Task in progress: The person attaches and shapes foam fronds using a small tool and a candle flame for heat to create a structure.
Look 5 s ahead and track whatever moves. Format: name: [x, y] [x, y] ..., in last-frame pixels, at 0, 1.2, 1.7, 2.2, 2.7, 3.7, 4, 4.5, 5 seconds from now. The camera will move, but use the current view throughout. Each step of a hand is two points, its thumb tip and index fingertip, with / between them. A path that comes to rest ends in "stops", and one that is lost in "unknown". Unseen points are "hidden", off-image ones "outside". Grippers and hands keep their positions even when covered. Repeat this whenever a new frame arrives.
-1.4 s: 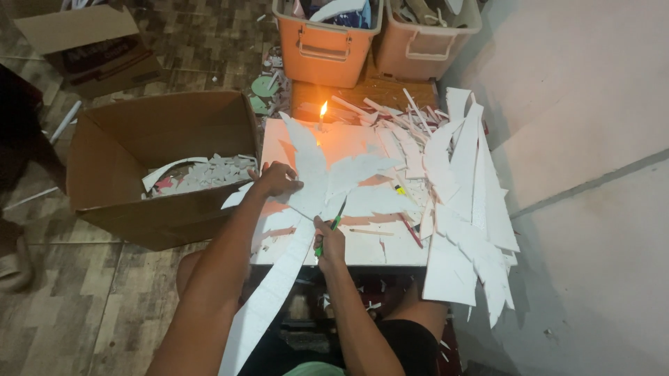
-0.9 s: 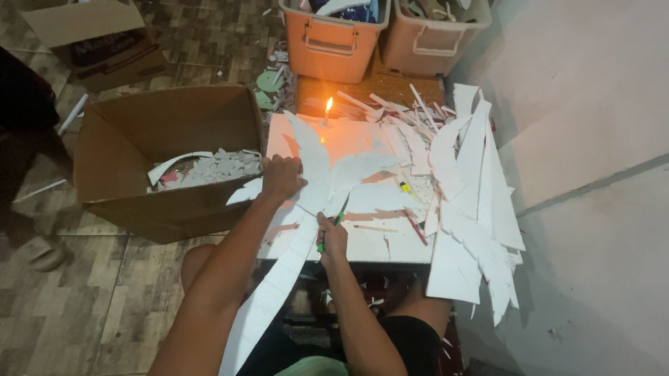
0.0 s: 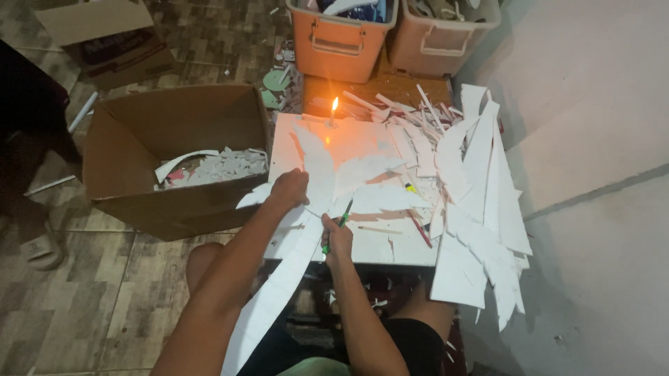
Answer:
green-handled knife: [339, 225] [340, 217] [338, 217] [338, 218] [339, 218] [341, 215] [346, 211] [346, 215] [332, 210]
left hand: [305, 203]/[302, 186] [288, 187]/[291, 180] [292, 177]/[293, 169] [301, 175]/[302, 169] [298, 169]/[299, 167] [295, 192]/[290, 190] [305, 204]/[307, 195] stops
right hand: [324, 213]/[329, 226] [323, 212]/[326, 222] [322, 210]/[326, 221] [321, 212]/[326, 222] [322, 212]/[327, 222] [326, 209]/[330, 220] [330, 208]/[334, 219] [329, 214]/[334, 224] [332, 213]/[335, 208]

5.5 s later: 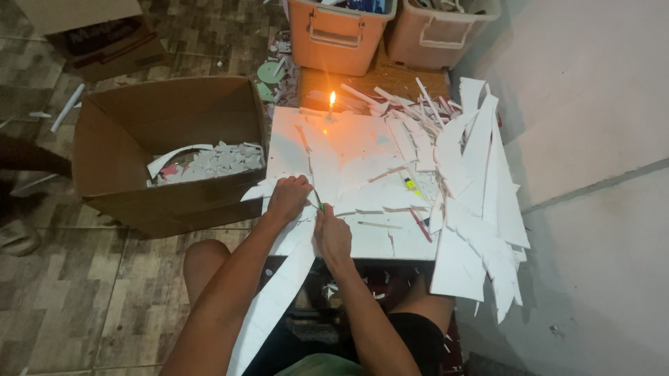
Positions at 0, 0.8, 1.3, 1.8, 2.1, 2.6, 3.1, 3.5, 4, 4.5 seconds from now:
green-handled knife: [321, 208] [318, 205] [317, 210] [317, 215] [317, 215] [323, 203] [328, 191] stops
right hand: [320, 211]/[322, 213] [319, 216]/[321, 215] [318, 222]/[321, 223] [319, 231]/[321, 226] [318, 231]/[320, 228] [322, 233]/[325, 230] [322, 202]/[330, 190] stops

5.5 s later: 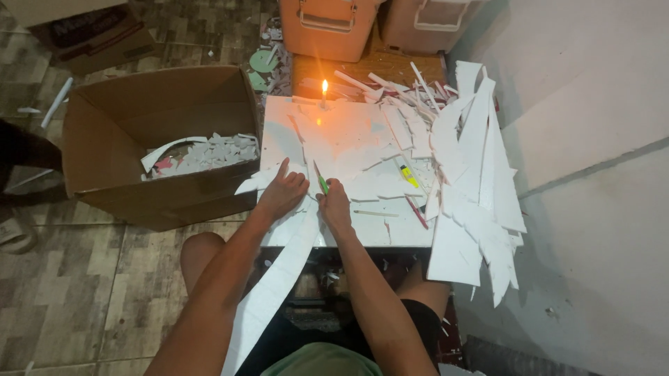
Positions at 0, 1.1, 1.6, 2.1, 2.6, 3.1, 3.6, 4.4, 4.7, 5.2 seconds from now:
green-handled knife: [323, 185] [323, 185] [321, 184] [322, 185] [323, 185] [350, 186] [374, 217] [402, 207] [413, 204] [412, 195]
left hand: [301, 188]/[299, 185] [302, 188]/[304, 186] [303, 189]/[305, 186] [304, 189]/[304, 188] [304, 190]/[304, 186] [296, 215]/[293, 217] [368, 226]/[362, 229] [302, 185]/[309, 173] [353, 220]/[356, 203] [315, 244]/[302, 231]
right hand: [318, 195]/[328, 183] [318, 196]/[329, 183] [318, 196]/[329, 183] [318, 196]/[329, 182] [319, 196]/[331, 183] [342, 191]/[350, 185] [373, 208]/[366, 226] [406, 222]/[407, 210] [408, 218]/[414, 206] [426, 187]/[425, 186]

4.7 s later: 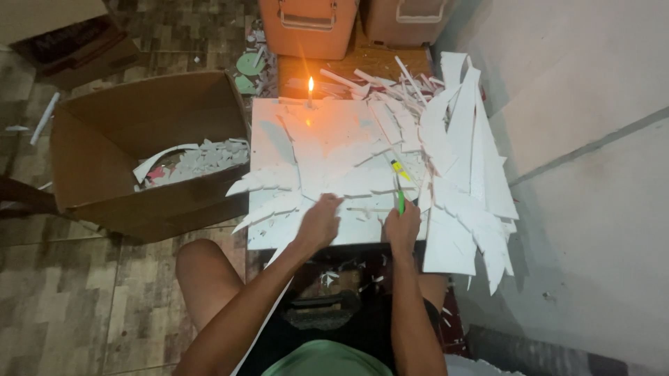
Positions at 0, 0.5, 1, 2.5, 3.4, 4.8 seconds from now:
curved white foam frond: [433, 124] [433, 124] [431, 126] [408, 122] [276, 154] [281, 161]
left hand: [338, 218]/[341, 201] [302, 244]/[288, 232] [305, 244]/[290, 228] [302, 248]/[288, 235] [283, 186]/[281, 181] [287, 195]/[285, 187]
right hand: [395, 213]/[401, 201] [410, 181]/[410, 180] [425, 164]/[451, 148] [418, 144]/[427, 141] [301, 180]/[308, 173] [308, 180]/[312, 174]

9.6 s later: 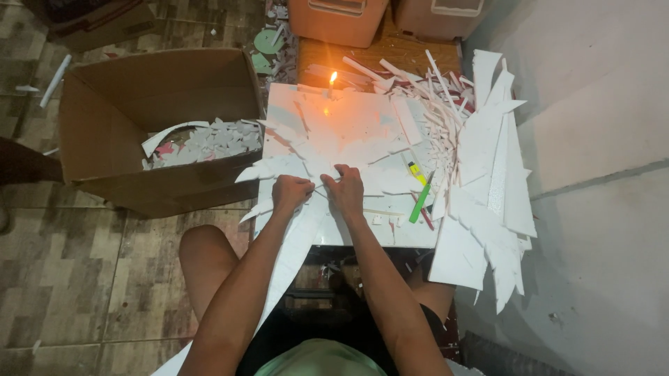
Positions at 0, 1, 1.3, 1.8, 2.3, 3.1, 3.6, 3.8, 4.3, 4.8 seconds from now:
left hand: [307, 189]/[311, 187] [310, 189]/[309, 187] [310, 189]/[311, 188] [311, 189]/[312, 192] [306, 187]/[306, 190] [309, 186]/[311, 192] [304, 171]/[300, 171] [304, 171]/[300, 171] [304, 172]/[301, 172] [305, 175]/[306, 173]
right hand: [324, 175]/[338, 167] [323, 173]/[337, 167] [322, 175]/[336, 167] [320, 173]/[334, 166] [321, 173]/[334, 165] [321, 174]/[334, 166] [322, 174]/[335, 165] [321, 174]/[334, 165] [322, 175]/[335, 165] [413, 201]/[427, 197]

